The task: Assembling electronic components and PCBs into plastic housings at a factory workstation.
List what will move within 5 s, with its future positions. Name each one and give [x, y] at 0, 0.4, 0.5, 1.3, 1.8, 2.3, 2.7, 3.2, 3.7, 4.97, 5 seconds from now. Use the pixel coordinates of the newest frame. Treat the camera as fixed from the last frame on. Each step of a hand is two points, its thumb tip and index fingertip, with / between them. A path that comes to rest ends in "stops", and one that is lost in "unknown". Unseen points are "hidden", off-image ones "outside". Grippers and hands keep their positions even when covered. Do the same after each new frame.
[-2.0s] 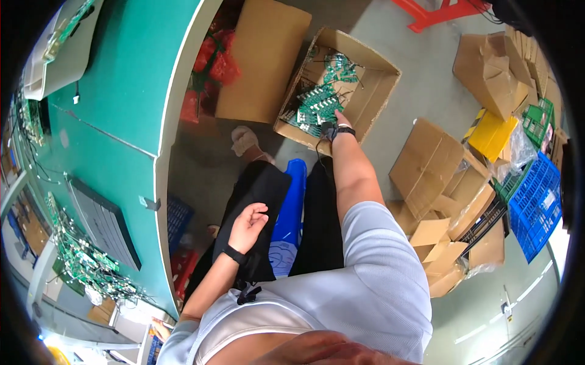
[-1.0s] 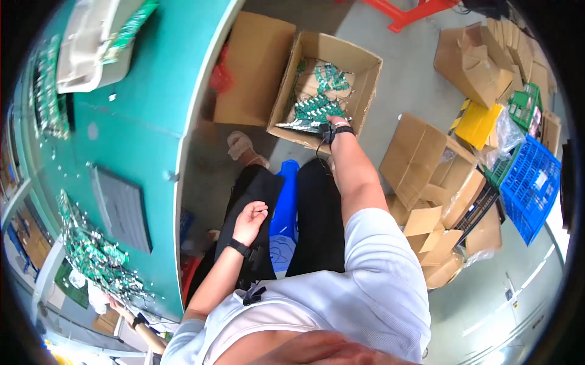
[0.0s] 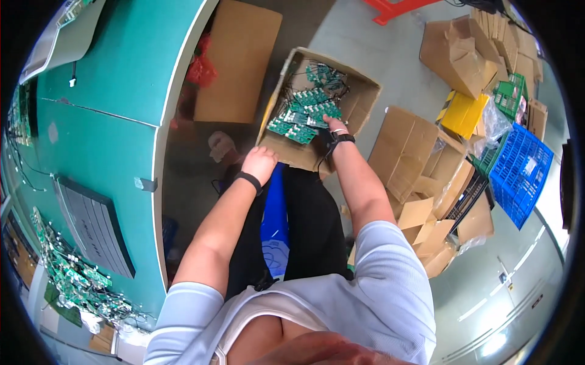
open cardboard box: [318, 109] [315, 108] [316, 102] [326, 112] [358, 118] [358, 118] [358, 118] hidden hidden hidden hidden
stack of green PCB panels: [303, 115] [304, 106] [309, 111] [325, 96] [288, 165] [287, 186] [300, 210] [384, 338] outside hidden hidden
left hand: [273, 160]/[275, 158] [266, 149]/[268, 147] [268, 146]/[270, 144] [262, 145]/[264, 122] [249, 136]/[272, 139] [281, 170]/[284, 158] [293, 219]/[289, 179] [335, 328]/[334, 236] outside [45, 278]/[30, 239] [43, 275]/[28, 236]
right hand: [322, 109]/[323, 113] [322, 112]/[317, 116] [321, 116]/[314, 119] [324, 117]/[311, 113] [308, 179]/[294, 170] [309, 196]/[299, 185] [318, 224]/[311, 209] [386, 272]/[387, 241] outside [72, 323]/[43, 262] [65, 325]/[37, 258]

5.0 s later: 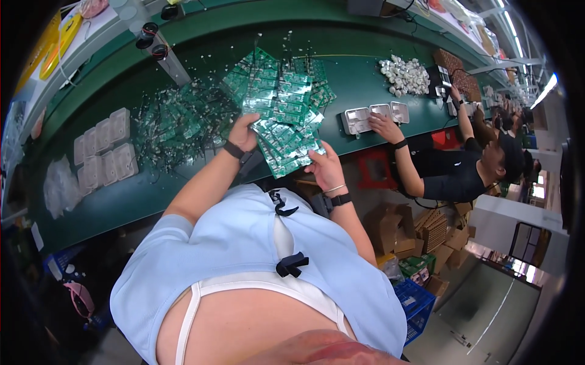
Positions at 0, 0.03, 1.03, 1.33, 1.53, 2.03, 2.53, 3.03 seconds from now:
stack of green PCB panels: [279, 111] [281, 110] [308, 87] [309, 91] [307, 88] stops
blue plastic stool: [227, 242] [227, 242] [227, 242] [227, 242] [227, 242] [208, 235] [176, 252] [176, 252]
left hand: [257, 114]/[267, 104] [259, 114]/[268, 103] [283, 114]/[276, 114] [264, 139]/[260, 136] [234, 165]/[230, 162] [200, 235]/[193, 236] [159, 287]/[147, 289] [115, 271]/[106, 274]
right hand: [309, 152]/[308, 140] [313, 151]/[312, 140] [326, 124]/[328, 124] [331, 129]/[332, 131] [338, 123]/[336, 125] [310, 160]/[309, 160] [306, 184]/[303, 181] [317, 193]/[319, 192]

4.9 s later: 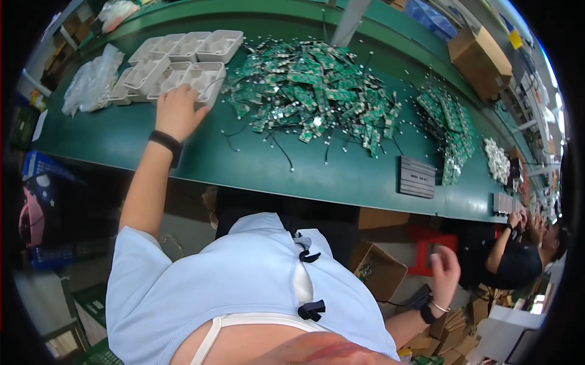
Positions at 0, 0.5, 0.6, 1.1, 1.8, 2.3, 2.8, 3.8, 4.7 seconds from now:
white plastic housing: [203, 84] [192, 89] [184, 93] [289, 172] [322, 171] [332, 169] [330, 171] [328, 158] [329, 165]
small green PCB with black wire: hidden hidden hidden [389, 163] [399, 171] [375, 170] [374, 174] [377, 165] [370, 167]
left hand: [201, 110]/[195, 93] [188, 115]/[183, 106] [174, 128]/[169, 118] [255, 204]/[259, 192] [301, 202]/[303, 149] [315, 201]/[315, 143] [316, 203]/[317, 147] [331, 187]/[336, 174] [313, 195]/[306, 135]
right hand: [428, 258]/[432, 247] [365, 154]/[365, 139] [349, 144]/[350, 132] [393, 164]/[388, 160] [363, 175]/[366, 168] [343, 179]/[347, 174] [340, 181]/[345, 176] [351, 180]/[353, 172] [340, 175]/[341, 170]

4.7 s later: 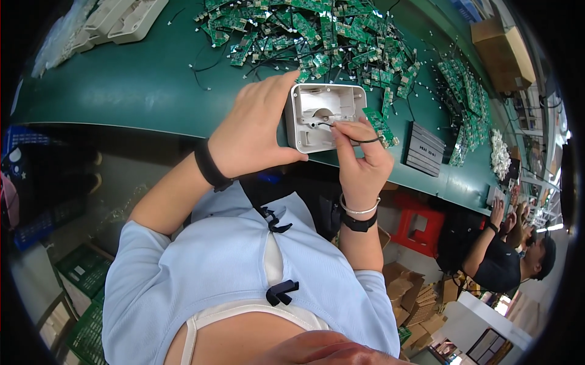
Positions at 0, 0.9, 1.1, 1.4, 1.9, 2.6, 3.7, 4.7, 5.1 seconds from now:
white plastic housing: [327, 117] [328, 126] [330, 128] [328, 127] [326, 125] [332, 133] [474, 189] [478, 180] [478, 180]
small green PCB with black wire: [379, 128] [353, 125] [345, 121] [346, 118] [351, 149] [321, 174] hidden hidden hidden
left hand: [301, 152]/[300, 73] [306, 165]/[312, 88] [304, 163]/[311, 88] [299, 163]/[303, 88] [298, 164]/[304, 87] [300, 172]/[308, 93] [257, 144]/[261, 80] [215, 115]/[214, 74] [207, 136]/[211, 99]
right hand: [339, 131]/[341, 125] [326, 136]/[328, 129] [323, 139]/[325, 131] [347, 144]/[352, 133] [355, 152]/[360, 142] [323, 184]/[329, 175] [470, 203]/[471, 199] [406, 163]/[433, 152] [408, 160]/[422, 137]

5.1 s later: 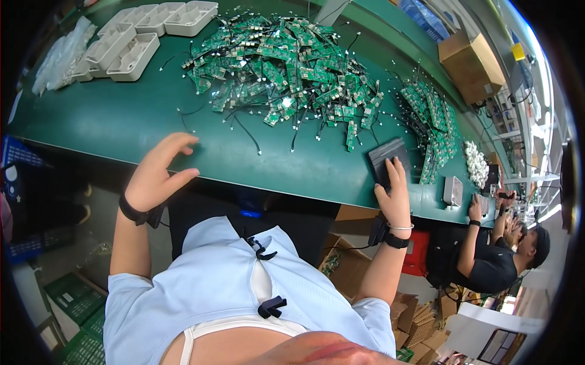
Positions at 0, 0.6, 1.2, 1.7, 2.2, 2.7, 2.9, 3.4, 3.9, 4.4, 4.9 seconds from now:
dark ribbed block: [389, 162] [389, 122] stops
white plastic housing: [109, 46] [109, 46] [114, 47] [274, 160] [286, 160] [291, 164] [292, 167] [290, 168] [287, 168] [281, 163] [273, 165]
small green PCB with black wire: hidden hidden [351, 133] [358, 123] [382, 133] [345, 166] [345, 168] [341, 157] [316, 190] [287, 202] [285, 205]
left hand: [192, 173]/[195, 141] [147, 111]/[138, 88] [102, 70]/[96, 65] [233, 187]/[231, 181] [255, 187]/[263, 149] [270, 192]/[276, 125] [274, 194]/[281, 129] [269, 198]/[276, 132] [268, 196]/[273, 131] [268, 198]/[264, 129] [266, 204]/[259, 130]
right hand: [379, 184]/[390, 160] [397, 151]/[394, 131] [373, 153]/[378, 143] [363, 110]/[359, 110] [367, 140]/[364, 132] [301, 174]/[303, 168] [299, 173]/[302, 167] [317, 181]/[320, 175] [325, 190]/[322, 179] [291, 209]/[293, 199] [293, 199]/[288, 192]

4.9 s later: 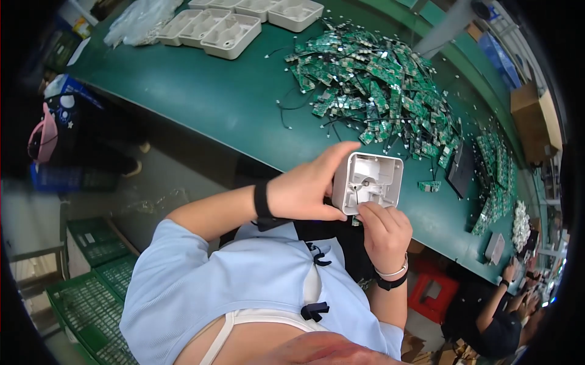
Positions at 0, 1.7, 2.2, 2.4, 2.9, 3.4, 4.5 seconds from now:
white plastic housing: [368, 183] [485, 253] [484, 248] stops
white plastic housing: [231, 36] [284, 95] [293, 150] [276, 147] [287, 144] [298, 144] [314, 151]
small green PCB with black wire: hidden [364, 132] [364, 132] [364, 132] [335, 135] [412, 183] [332, 221]
left hand: [342, 215]/[355, 144] [243, 125]/[249, 112] [261, 185]/[271, 176] [250, 183]/[258, 174] [255, 175]/[267, 160] [276, 184]/[268, 104] [297, 193]/[294, 119]
right hand: [365, 217]/[364, 209] [482, 271]/[483, 263] [417, 179]/[426, 171] [368, 170]/[377, 161] [383, 164]/[381, 160] [385, 173]/[382, 160] [312, 167]/[314, 159]

